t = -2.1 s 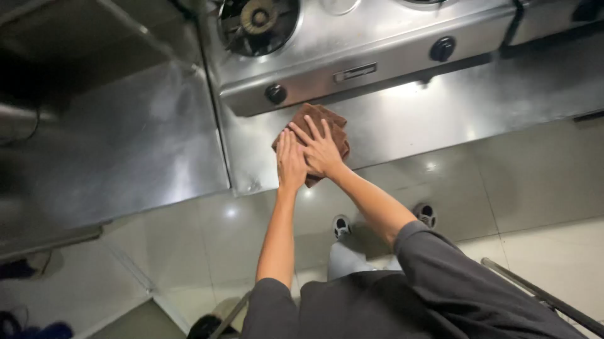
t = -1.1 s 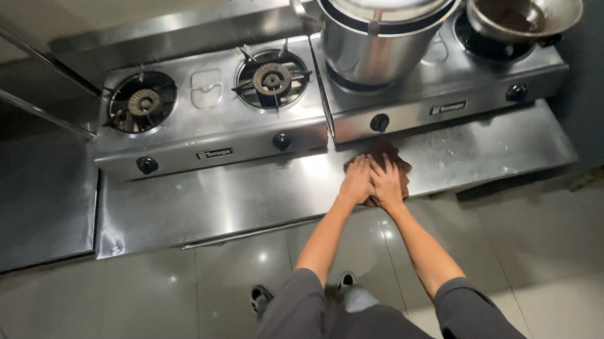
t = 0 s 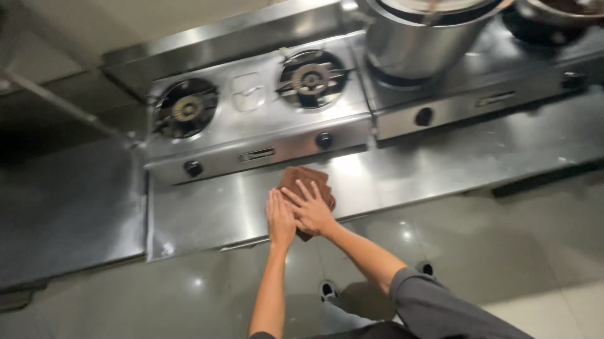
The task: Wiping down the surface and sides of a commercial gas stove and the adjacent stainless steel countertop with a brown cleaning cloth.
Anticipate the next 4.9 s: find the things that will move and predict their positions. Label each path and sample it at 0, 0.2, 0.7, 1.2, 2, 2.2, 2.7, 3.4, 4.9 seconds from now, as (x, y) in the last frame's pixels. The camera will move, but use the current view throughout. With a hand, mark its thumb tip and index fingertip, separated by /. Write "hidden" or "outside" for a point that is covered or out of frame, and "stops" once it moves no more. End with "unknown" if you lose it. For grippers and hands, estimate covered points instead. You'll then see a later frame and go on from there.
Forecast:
brown cleaning cloth: (306, 200) (350, 186) (445, 170) (398, 191) (418, 182) (477, 171) (549, 159) (409, 188) (542, 171)
left hand: (288, 204)/(277, 190) (336, 189)/(324, 175) (433, 172)/(425, 156) (393, 186)/(388, 173) (401, 189)/(393, 172) (460, 180)/(453, 158) (525, 170)/(520, 149) (387, 203)/(381, 187) (538, 192)/(546, 174)
right hand: (289, 219)/(282, 198) (335, 205)/(330, 185) (432, 184)/(431, 169) (386, 190)/(385, 177) (408, 196)/(401, 174) (464, 187)/(461, 162) (541, 173)/(536, 152) (398, 222)/(389, 188) (554, 201)/(539, 181)

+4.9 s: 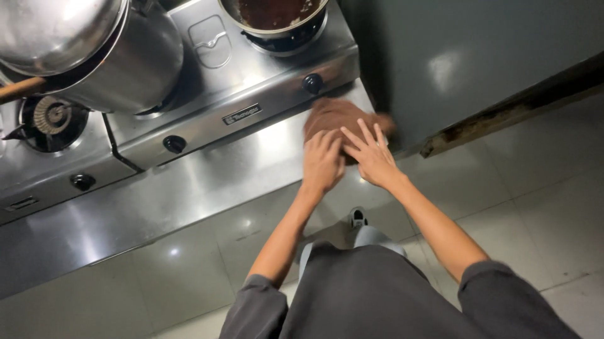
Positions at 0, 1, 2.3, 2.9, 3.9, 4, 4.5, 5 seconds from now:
brown cleaning cloth: (344, 129) (344, 122) (324, 137) (320, 127) (285, 97) (283, 101) (269, 165) (254, 125)
left hand: (337, 154)/(342, 134) (348, 148)/(342, 122) (322, 166)/(320, 141) (315, 148)/(315, 126) (283, 112)/(281, 90) (281, 119)/(279, 97) (263, 195)/(263, 167) (253, 142)/(248, 117)
right hand: (364, 157)/(348, 138) (346, 150)/(349, 116) (343, 161)/(325, 137) (341, 144)/(322, 122) (305, 110)/(286, 86) (302, 116)/(284, 91) (292, 185)/(271, 164) (271, 136)/(255, 115)

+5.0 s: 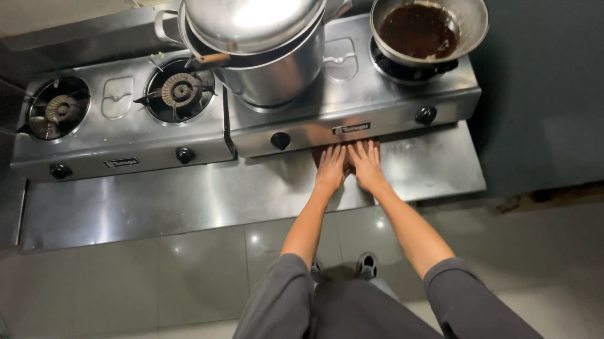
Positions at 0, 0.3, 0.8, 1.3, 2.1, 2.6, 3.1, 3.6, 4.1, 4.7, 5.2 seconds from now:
brown cleaning cloth: (346, 153) (343, 164) (316, 193) (304, 167) (276, 183) (267, 186) (247, 209) (244, 164) (216, 209) (217, 174) (206, 187)
left hand: (341, 168)/(343, 145) (333, 187)/(338, 164) (311, 217)/(312, 192) (306, 184)/(301, 163) (274, 206)/(271, 183) (266, 210)/(263, 187) (240, 235)/(242, 210) (238, 179)/(239, 156) (210, 236)/(208, 211) (212, 193)/(211, 170) (201, 207)/(199, 185)
right hand: (359, 166)/(350, 144) (356, 185)/(345, 162) (328, 215)/(317, 190) (314, 186)/(306, 160) (286, 203)/(278, 181) (280, 205)/(269, 184) (259, 234)/(248, 209) (255, 181)/(247, 156) (231, 232)/(219, 208) (232, 194)/(219, 167) (220, 207)/(209, 182)

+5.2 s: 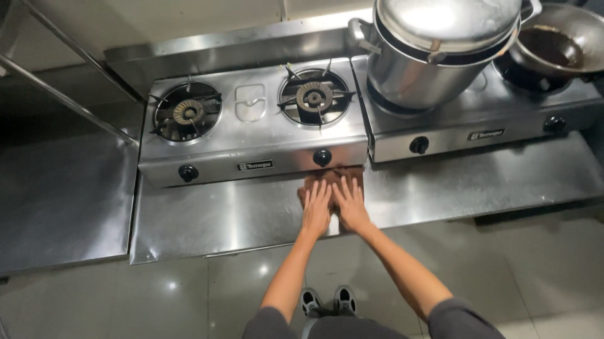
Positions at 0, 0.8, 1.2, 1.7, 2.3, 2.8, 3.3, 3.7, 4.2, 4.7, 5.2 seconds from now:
brown cleaning cloth: (332, 187) (309, 179) (299, 181) (275, 216) (272, 177) (250, 226) (243, 185) (233, 183) (224, 230) (230, 184) (199, 231)
left hand: (325, 207)/(329, 184) (301, 197)/(306, 174) (292, 197)/(295, 175) (264, 241)/(270, 216) (264, 190)/(267, 169) (240, 252)/(244, 228) (237, 203)/(237, 181) (229, 199)/(228, 178) (214, 253)/(217, 229) (223, 200)/(226, 179) (187, 260)/(191, 234)
right hand: (341, 208)/(334, 183) (320, 197)/(312, 173) (310, 196)/(301, 171) (286, 241)/(277, 213) (281, 196)/(275, 169) (262, 251)/(253, 223) (255, 204)/(246, 177) (245, 200)/(236, 174) (233, 254)/(225, 228) (240, 198)/(236, 175) (212, 257)/(202, 230)

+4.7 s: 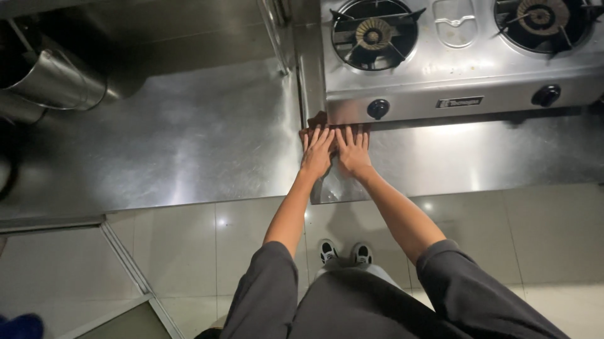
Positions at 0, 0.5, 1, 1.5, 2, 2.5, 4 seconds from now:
brown cleaning cloth: (333, 137) (310, 179) (296, 121) (292, 99) (294, 145) (345, 187) (382, 171)
left hand: (328, 152)/(333, 130) (298, 205)/(305, 181) (290, 143)/(292, 123) (285, 114)/(288, 92) (290, 170)/(289, 148) (337, 212)/(344, 189) (376, 189)/(381, 165)
right hand: (340, 152)/(338, 128) (319, 204)/(312, 178) (301, 145)/(298, 118) (297, 115)/(294, 92) (302, 170)/(295, 142) (351, 215)/(350, 189) (388, 186)/(384, 162)

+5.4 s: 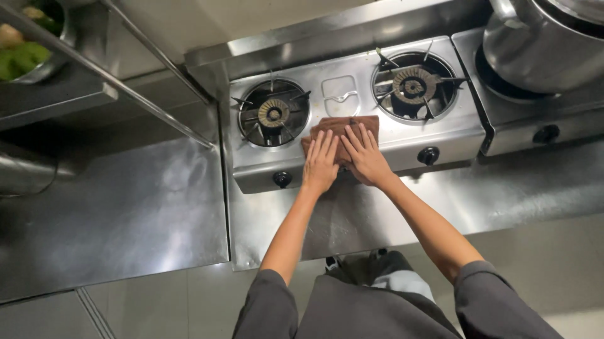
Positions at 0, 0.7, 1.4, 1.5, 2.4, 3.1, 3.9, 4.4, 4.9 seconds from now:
brown cleaning cloth: (341, 139) (353, 104) (383, 132) (380, 130) (358, 114) (311, 146) (429, 126) (349, 131) (411, 126)
left hand: (338, 166)/(336, 135) (344, 126)/(337, 109) (358, 160)/(342, 145) (358, 160)/(342, 146) (351, 165)/(339, 146) (311, 176)/(304, 175) (310, 171)/(303, 178) stops
right hand: (343, 165)/(342, 134) (347, 130)/(336, 99) (377, 158)/(372, 128) (373, 155)/(366, 123) (345, 137)/(340, 114) (304, 166)/(293, 147) (404, 146)/(413, 120) (326, 151)/(331, 126) (393, 154)/(393, 125)

